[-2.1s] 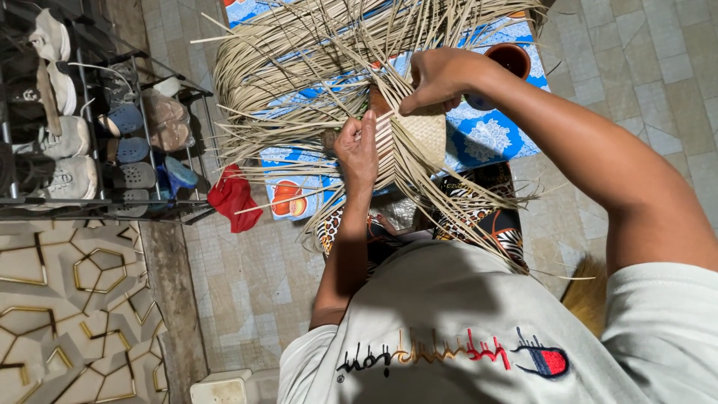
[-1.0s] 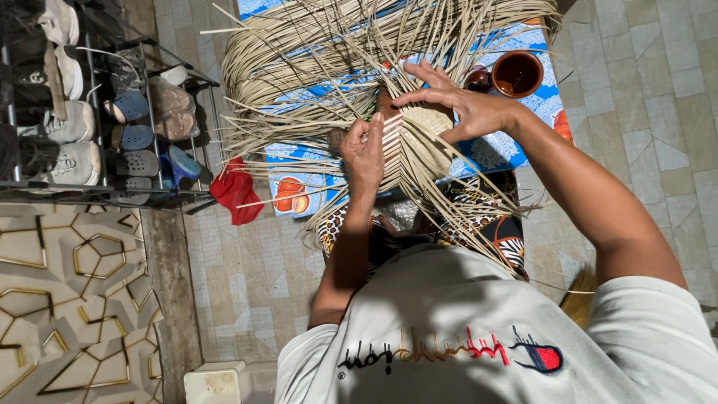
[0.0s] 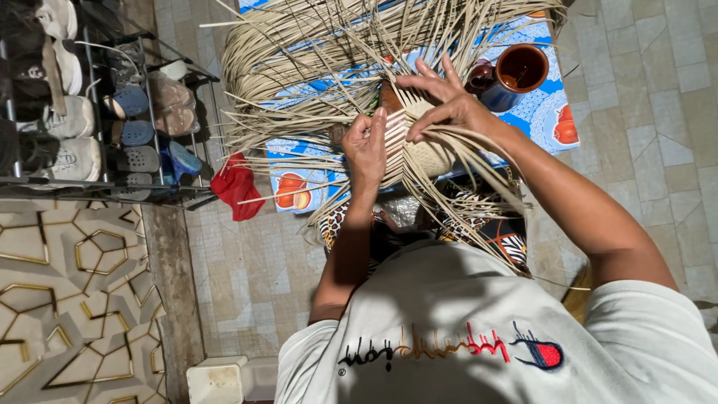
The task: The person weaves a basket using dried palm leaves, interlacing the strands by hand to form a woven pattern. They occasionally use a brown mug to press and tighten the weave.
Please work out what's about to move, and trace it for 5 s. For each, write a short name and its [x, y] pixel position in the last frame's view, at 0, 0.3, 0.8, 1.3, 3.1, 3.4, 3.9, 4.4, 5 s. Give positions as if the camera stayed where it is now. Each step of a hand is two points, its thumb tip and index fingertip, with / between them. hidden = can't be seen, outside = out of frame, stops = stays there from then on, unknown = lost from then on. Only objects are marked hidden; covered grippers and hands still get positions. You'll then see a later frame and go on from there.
brown ceramic mug: [514, 74] [514, 74] [514, 74] [514, 74] [514, 74] [514, 74] [540, 59] [552, 97] [521, 94]
partly woven palm leaf basket: [417, 140] [422, 128] [420, 132] [423, 134] [420, 102] [418, 105] [419, 117] [420, 124] [413, 116]
left hand: [380, 114]/[379, 139] [381, 116]/[383, 137] [380, 111]/[382, 134] [380, 116]/[378, 142] [418, 52]/[368, 40] [420, 49]/[387, 55] [417, 64]/[398, 58] [395, 55]/[389, 61] [389, 45]/[403, 65]
right hand: [413, 142]/[409, 138] [436, 197]/[401, 190] [449, 118]/[450, 78] [435, 106]/[432, 56] outside [503, 70]/[551, 38] [483, 69]/[533, 35] [496, 119]/[543, 79] [466, 122]/[504, 55]

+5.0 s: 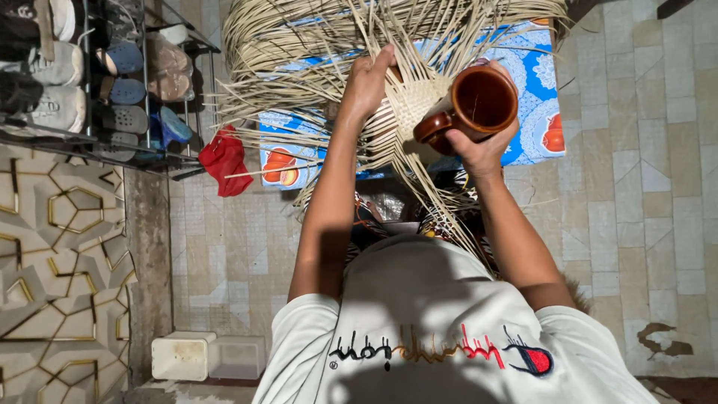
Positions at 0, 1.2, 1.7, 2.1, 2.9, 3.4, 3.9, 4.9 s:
brown ceramic mug: [476, 108] [490, 61] [456, 174] hidden hidden [403, 92] [387, 48] outside
partly woven palm leaf basket: [404, 121] [417, 129] [417, 131] [417, 138] [409, 130] [418, 123] [419, 117] [420, 123]
left hand: [387, 47]/[400, 69] [405, 63]/[404, 48] [388, 76]/[403, 91] [391, 72]/[401, 68] [372, 100]/[375, 125] [383, 113]/[385, 138] [381, 114]/[384, 132] [377, 103]/[376, 126]
right hand: [451, 132]/[495, 71] [459, 58]/[490, 8] [442, 175]/[501, 115] [444, 105]/[484, 42] [460, 99]/[496, 45] [436, 159]/[500, 102] [464, 135]/[517, 79] [466, 50]/[489, 2]

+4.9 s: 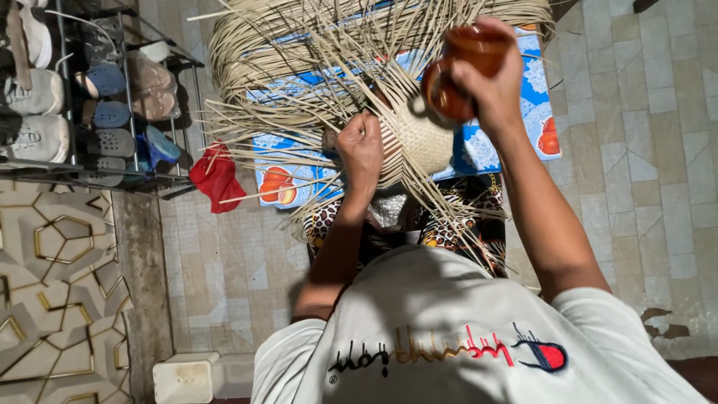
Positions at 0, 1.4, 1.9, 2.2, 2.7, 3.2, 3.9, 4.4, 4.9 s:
brown ceramic mug: [464, 70] [443, 65] [427, 56] [461, 155] [448, 161] [469, 144] [471, 76] [458, 54] [460, 43]
partly woven palm leaf basket: [414, 139] [413, 140] [408, 135] [409, 123] [402, 121] [408, 121] [414, 135] [421, 136] [421, 130]
left hand: [369, 121]/[370, 144] [377, 117]/[381, 137] [373, 109]/[378, 128] [367, 118]/[373, 136] [363, 113]/[369, 135] [365, 114]/[368, 139] [374, 120]/[381, 138] stops
right hand: [458, 72]/[478, 22] [416, 76]/[459, 14] [400, 75]/[445, 7] [429, 169]/[487, 119] [421, 192]/[473, 128] [438, 164]/[497, 112] [452, 82]/[486, 34] [444, 36]/[466, 14] [447, 23]/[466, 5]

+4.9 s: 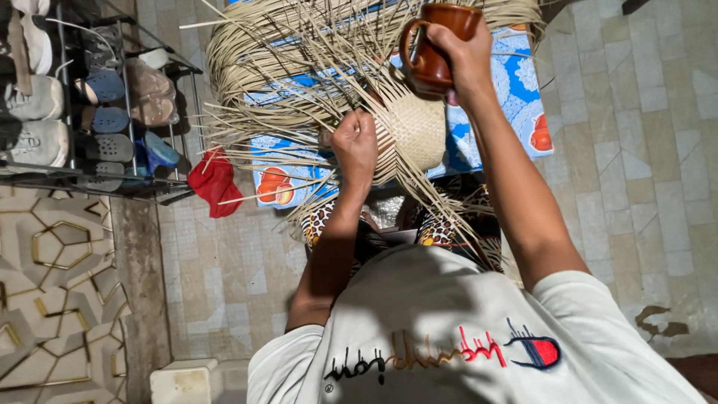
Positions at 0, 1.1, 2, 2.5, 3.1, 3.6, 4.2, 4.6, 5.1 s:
brown ceramic mug: [443, 49] [433, 55] [446, 130] [438, 160] [435, 139] [457, 115] [447, 65] [519, 57] [486, 108]
partly woven palm leaf basket: [408, 132] [408, 135] [403, 125] [402, 127] [396, 120] [396, 123] [403, 137] [401, 136] [408, 139]
right hand: [429, 31]/[448, 14] [424, 47]/[448, 7] [427, 153]/[478, 97] [405, 184]/[470, 125] [401, 160]/[465, 107] [432, 135]/[482, 82] [436, 57]/[462, 19] [504, 45]/[543, 30] [480, 98]/[489, 82]

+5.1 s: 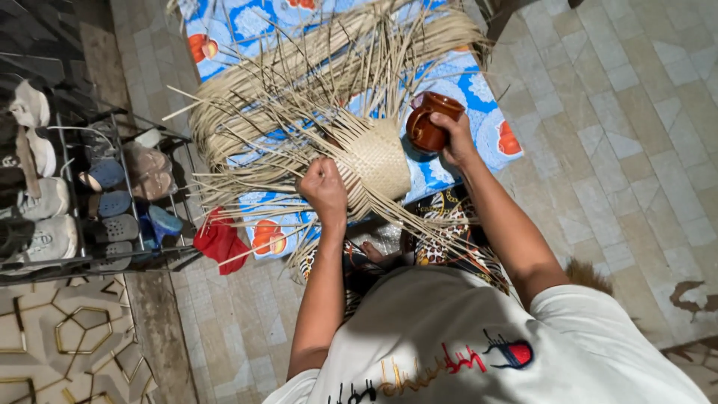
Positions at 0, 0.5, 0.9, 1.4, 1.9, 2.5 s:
brown ceramic mug: [433, 121] [427, 74] [418, 80] [413, 84] stops
left hand: [327, 164]/[333, 181] [326, 157]/[332, 177] [333, 147]/[340, 165] [336, 145]/[344, 160] [335, 147]/[343, 166] [336, 147]/[342, 167]
right hand: [428, 113]/[435, 96] [413, 85]/[431, 45] [409, 96]/[425, 53] [378, 137]/[376, 127] [371, 132]/[372, 128] [367, 143]/[373, 131]

